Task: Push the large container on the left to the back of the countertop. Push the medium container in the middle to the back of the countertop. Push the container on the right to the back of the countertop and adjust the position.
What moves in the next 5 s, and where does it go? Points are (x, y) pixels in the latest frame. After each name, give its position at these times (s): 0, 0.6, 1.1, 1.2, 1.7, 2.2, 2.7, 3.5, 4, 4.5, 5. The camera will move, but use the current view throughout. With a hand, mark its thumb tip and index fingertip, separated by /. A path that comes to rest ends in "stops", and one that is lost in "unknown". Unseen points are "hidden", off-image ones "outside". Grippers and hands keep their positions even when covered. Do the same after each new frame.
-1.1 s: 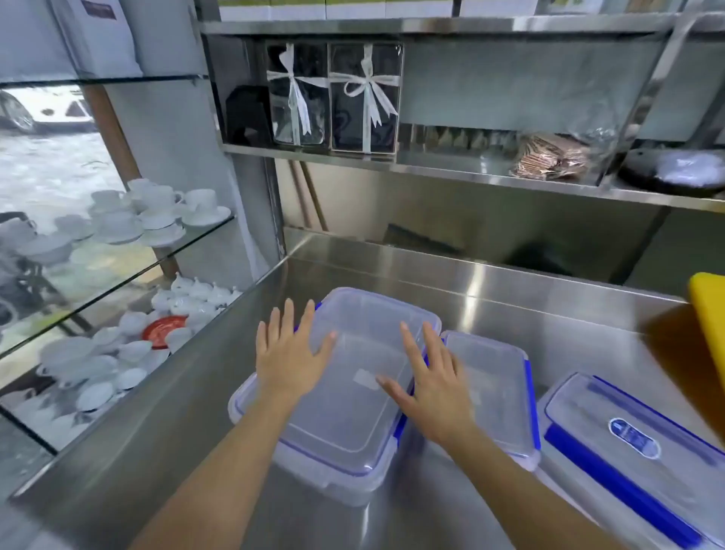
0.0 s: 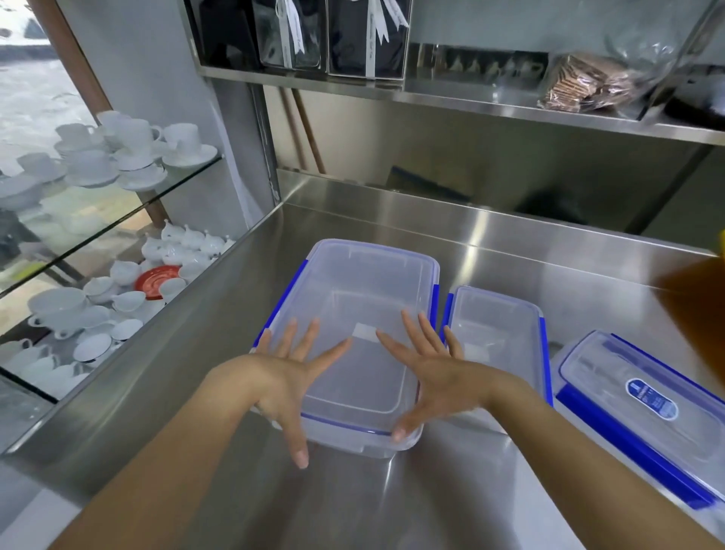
large clear container with blue clips: (350, 338) (349, 270) (358, 239) (358, 241) (350, 242) stops
medium clear container with blue clips: (497, 346) (497, 346) (497, 346) (497, 346) (497, 346) (493, 350) (486, 300) (487, 250) (520, 255) stops
clear container with blue lid label: (646, 412) (646, 412) (646, 412) (646, 412) (646, 412) (646, 412) (646, 412) (646, 412) (639, 414) (628, 378) (625, 370)
left hand: (298, 464)/(349, 332) (331, 341)/(349, 280) (335, 291)/(352, 245) (335, 291)/(352, 246) (435, 308)/(426, 282) (475, 411)/(485, 339) (473, 340)/(478, 292) (474, 283)/(480, 250) (587, 402)/(545, 415) (661, 409)/(622, 367) (634, 438)/(615, 388)
right hand: (387, 432)/(377, 324) (384, 326)/(386, 276) (385, 282)/(392, 244) (384, 282)/(393, 245) (493, 294)/(511, 289) (498, 345)/(525, 325) (488, 299)/(513, 279) (494, 258)/(514, 246) (633, 381)/(638, 334) (648, 359)/(691, 363) (670, 456)/(653, 350)

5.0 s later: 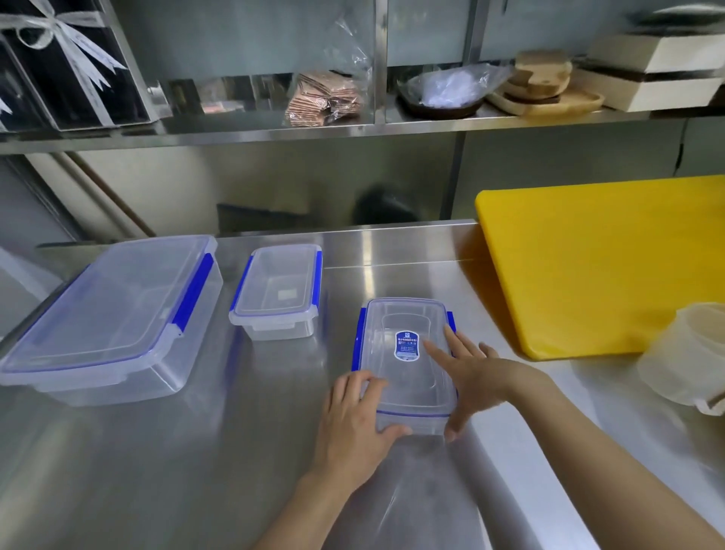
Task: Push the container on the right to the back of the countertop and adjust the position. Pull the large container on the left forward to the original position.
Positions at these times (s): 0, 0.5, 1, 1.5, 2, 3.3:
clear container with blue lid label: (407, 359) (385, 295) (390, 277) (454, 275) stops
left hand: (411, 431)/(389, 386) (374, 356)/(365, 315) (391, 349)/(371, 293) (450, 339)/(443, 289) (272, 295)/(245, 280) (112, 305)/(71, 294)
right hand: (441, 435)/(420, 333) (408, 337)/(410, 305) (393, 311)/(416, 274) (462, 309)/(486, 276) (341, 304)/(354, 273) (182, 320)/(214, 288)

